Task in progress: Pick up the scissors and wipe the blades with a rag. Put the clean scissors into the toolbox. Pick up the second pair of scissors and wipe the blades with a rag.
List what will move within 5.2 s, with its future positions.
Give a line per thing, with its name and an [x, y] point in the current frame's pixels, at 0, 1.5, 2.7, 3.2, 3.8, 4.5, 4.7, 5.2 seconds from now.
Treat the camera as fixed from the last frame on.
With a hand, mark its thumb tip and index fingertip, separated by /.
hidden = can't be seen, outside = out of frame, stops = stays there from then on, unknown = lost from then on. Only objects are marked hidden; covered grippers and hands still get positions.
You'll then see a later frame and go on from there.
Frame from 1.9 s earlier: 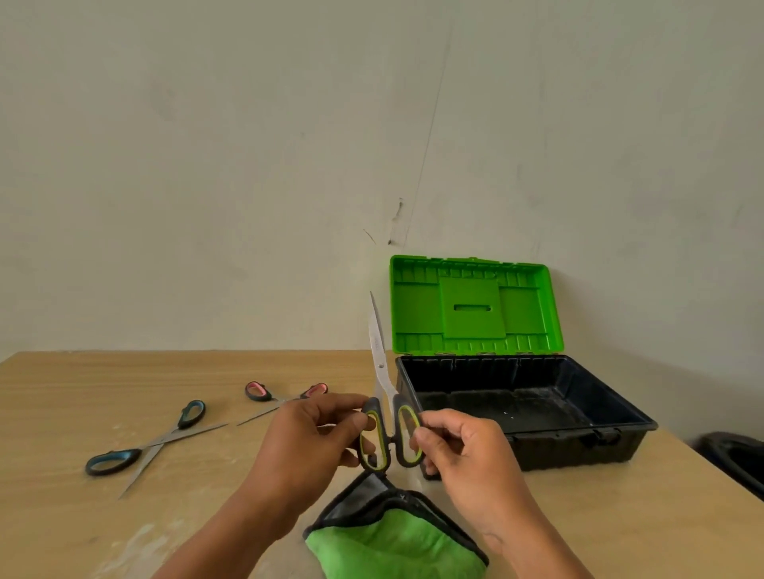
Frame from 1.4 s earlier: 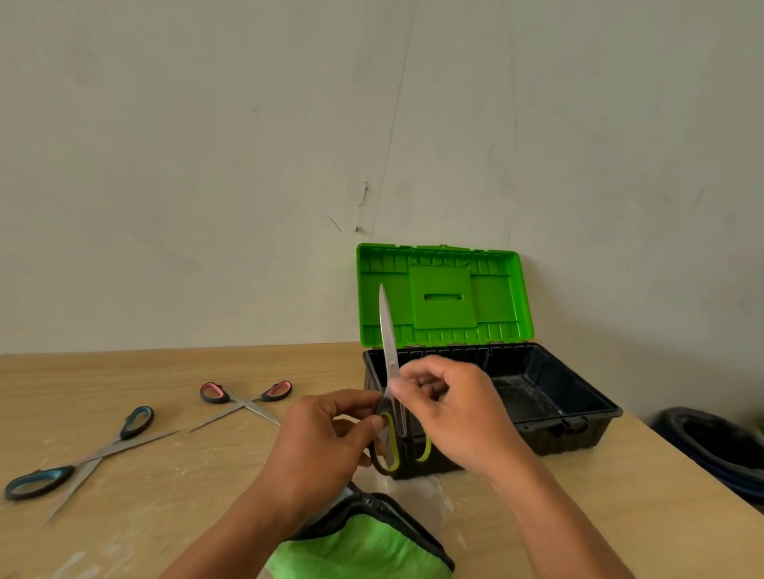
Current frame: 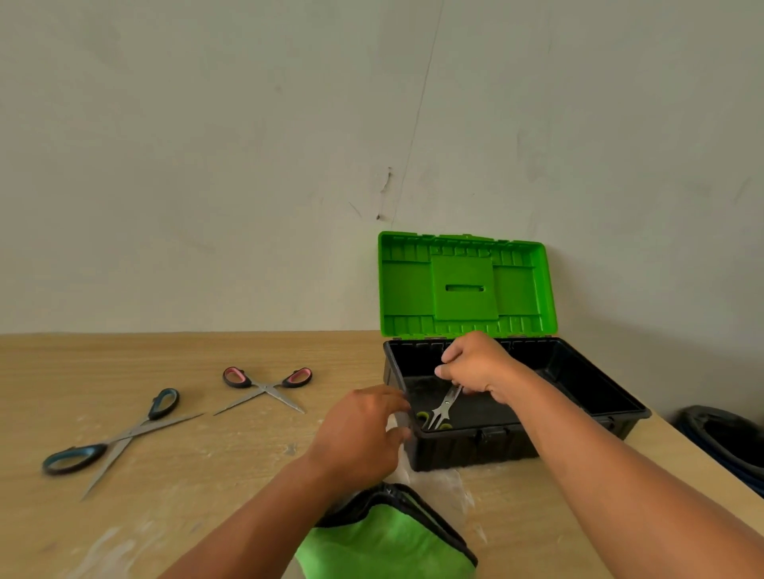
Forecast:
scissors with black and red handles: [266, 388] [276, 378] [257, 448] [276, 458] [302, 484] [309, 474] [306, 470] [250, 441]
green rag with dark trim: [384, 540] [384, 540] [369, 483] [348, 462] [348, 488] [365, 477] [360, 477] [359, 464]
left hand: [413, 419]/[414, 392] [279, 459]/[287, 460] [260, 451]/[256, 462] [282, 461]/[272, 469] [312, 476]/[298, 490] [299, 489]/[285, 466] [312, 487]/[311, 468] [243, 437]/[250, 444]
right hand: [437, 371]/[445, 370] [292, 401]/[300, 391] [346, 433]/[334, 424] [360, 427]/[333, 427] [314, 468]/[329, 443] [348, 437]/[362, 436] [351, 434]/[365, 438] [360, 427]/[378, 413]

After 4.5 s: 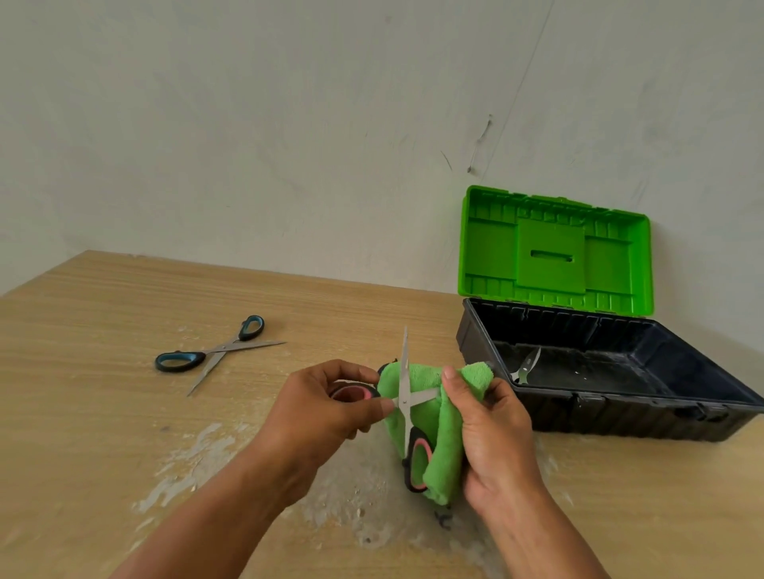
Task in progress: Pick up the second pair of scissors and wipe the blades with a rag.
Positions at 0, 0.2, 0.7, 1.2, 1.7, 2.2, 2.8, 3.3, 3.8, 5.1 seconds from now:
scissors with black and red handles: [403, 401] [402, 397] [342, 365] [349, 382] [356, 387] [361, 391] [363, 388] [338, 380] [350, 390] [342, 385]
green rag with dark trim: [442, 424] [437, 422] [436, 409] [374, 448] [378, 468] [385, 473] [390, 475] [432, 449] [386, 442] [374, 434]
left hand: [395, 412]/[380, 390] [411, 411]/[403, 398] [338, 358]/[343, 368] [347, 360]/[352, 384] [354, 367]/[355, 388] [362, 370]/[360, 391] [360, 367]/[361, 390] [334, 360]/[335, 378] [346, 371]/[343, 390] [338, 364]/[337, 385]
right hand: [440, 375]/[450, 379] [444, 372]/[454, 381] [460, 364]/[475, 355] [375, 446]/[352, 405] [369, 414]/[370, 412] [374, 412]/[374, 410] [379, 414]/[378, 413] [435, 395]/[435, 395] [365, 442]/[366, 404] [379, 455]/[367, 422]

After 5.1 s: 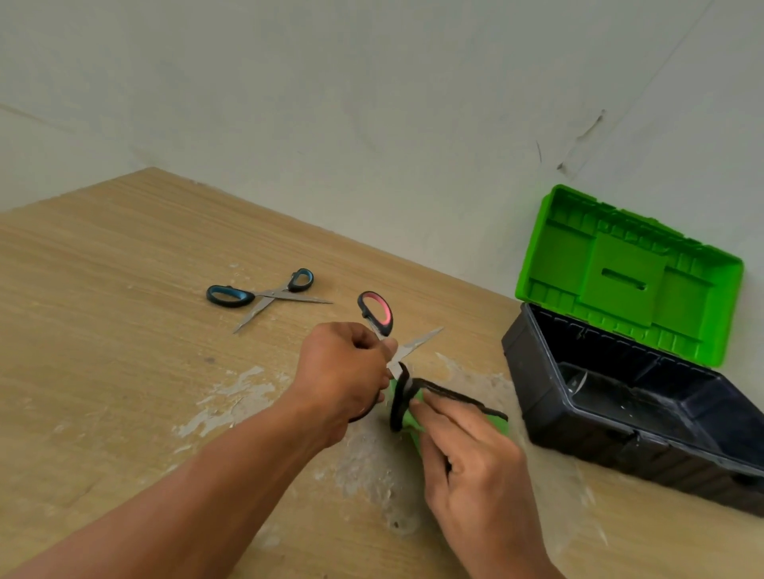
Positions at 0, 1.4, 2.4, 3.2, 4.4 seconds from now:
scissors with black and red handles: [393, 359] [420, 372] [412, 371] [431, 374] [421, 397]
green rag with dark trim: [420, 418] [441, 459] [435, 458] [454, 447] [472, 393]
left hand: [393, 337]/[387, 358] [420, 350]/[411, 371] [417, 352]/[408, 375] [438, 373]/[435, 398] [415, 374]/[407, 401]
right hand: [417, 440]/[413, 403] [428, 403]/[429, 412] [415, 411]/[428, 416] [444, 394]/[455, 401] [464, 393]/[471, 369]

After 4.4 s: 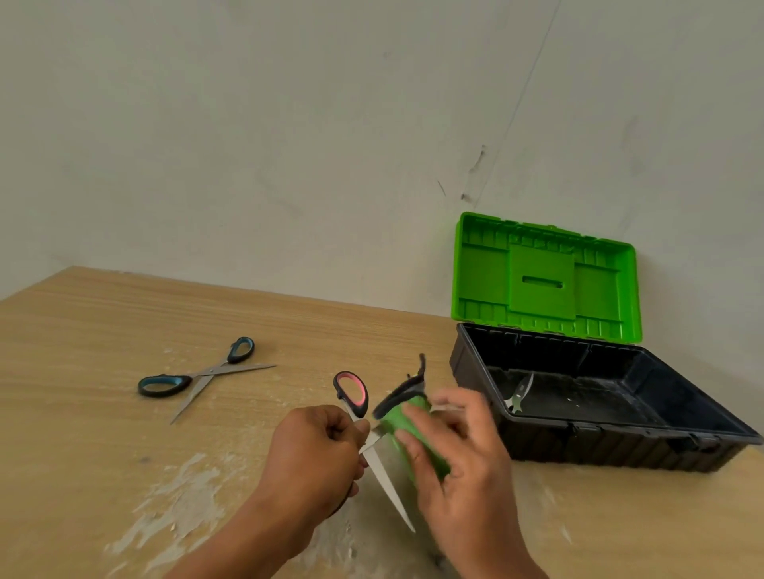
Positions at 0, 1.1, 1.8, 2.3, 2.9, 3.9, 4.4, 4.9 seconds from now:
scissors with black and red handles: [366, 444] [358, 444] [357, 437] [377, 438] [360, 430] [362, 444] [358, 429] [344, 424]
green rag with dark trim: [409, 430] [392, 423] [442, 440] [405, 482] [385, 458] [394, 467] [388, 485] [427, 463]
left hand: [357, 423]/[354, 452] [353, 418]/[348, 452] [350, 414]/[350, 443] [377, 418]/[365, 450] [350, 423]/[355, 451] [356, 424]/[356, 450] [355, 410]/[364, 434] [333, 422]/[349, 421]
right hand: [401, 432]/[405, 406] [412, 457]/[391, 418] [455, 409]/[461, 391] [396, 421]/[408, 426] [386, 447]/[375, 428] [384, 441]/[381, 418] [368, 462]/[359, 447] [437, 424]/[435, 409]

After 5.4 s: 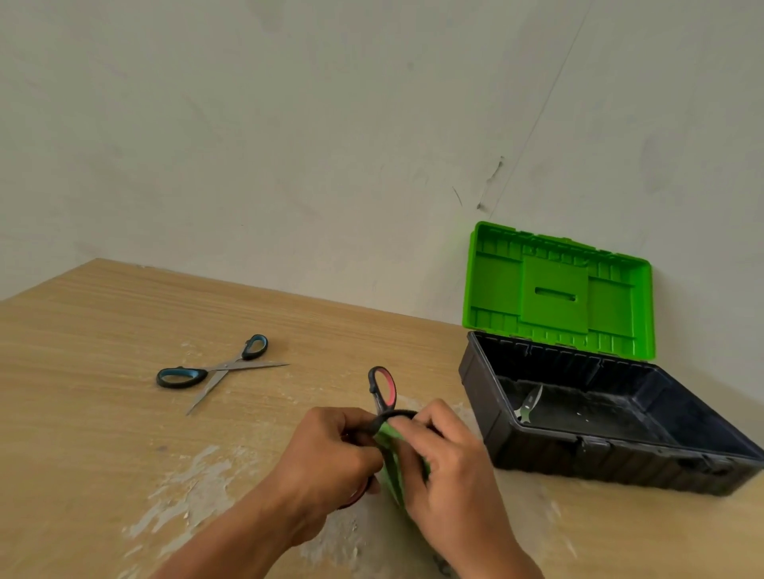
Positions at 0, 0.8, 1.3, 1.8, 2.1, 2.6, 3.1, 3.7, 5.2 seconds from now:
scissors with black and red handles: [382, 430] [376, 405] [388, 403] [392, 416] [385, 405] [387, 407] [383, 415] [360, 401] [377, 408]
green rag with dark trim: [394, 460] [434, 472] [431, 460] [432, 430] [470, 425] [413, 491] [408, 503] [427, 473] [394, 467]
left hand: [372, 468]/[404, 445] [374, 431]/[376, 401] [388, 414]/[399, 401] [375, 388]/[402, 408] [375, 419]/[386, 400] [380, 424]/[380, 381] [375, 429]/[383, 405] [350, 414]/[355, 388] [363, 420]/[371, 393]
right hand: [394, 444]/[380, 422] [435, 428]/[434, 410] [435, 449]/[428, 421] [471, 431]/[456, 403] [499, 402]/[513, 383] [396, 443]/[395, 419] [391, 453]/[385, 446] [442, 430]/[439, 407] [410, 444]/[388, 426]

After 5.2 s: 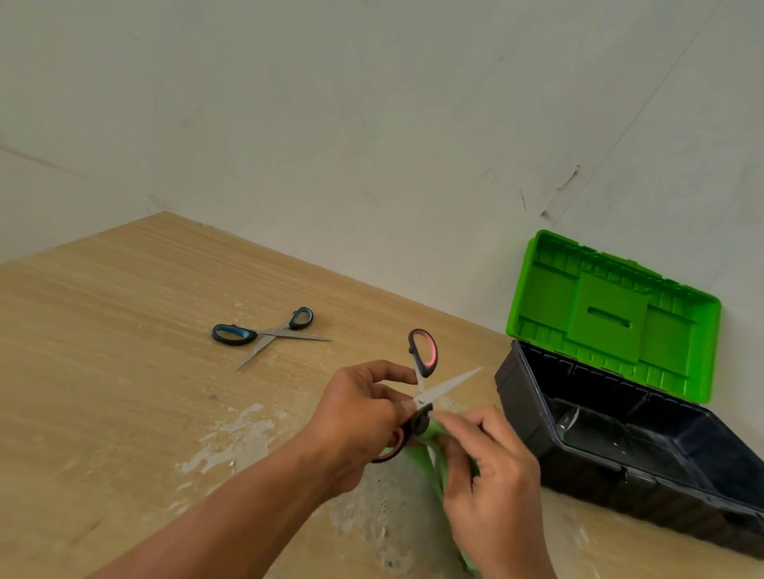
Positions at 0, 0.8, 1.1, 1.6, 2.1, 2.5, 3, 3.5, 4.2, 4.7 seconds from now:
scissors with black and red handles: [423, 399] [405, 391] [427, 408] [442, 421] [439, 421] [442, 425] [425, 411] [430, 419] stops
green rag with dark trim: [432, 460] [417, 475] [476, 452] [470, 460] [468, 462] [469, 458] [496, 443] [445, 470] [452, 458] [481, 448]
left hand: [408, 408]/[419, 383] [393, 406]/[406, 377] [418, 415]/[430, 391] [432, 430]/[448, 406] [427, 429]/[444, 404] [432, 432]/[450, 409] [414, 419]/[428, 393] [419, 429]/[431, 405] stops
right hand: [450, 440]/[431, 418] [437, 484]/[411, 467] [496, 423]/[497, 409] [480, 417]/[482, 396] [471, 419]/[470, 398] [488, 417]/[487, 400] [535, 415]/[536, 399] [450, 429]/[445, 407] [460, 427]/[455, 406] [519, 414]/[519, 399]

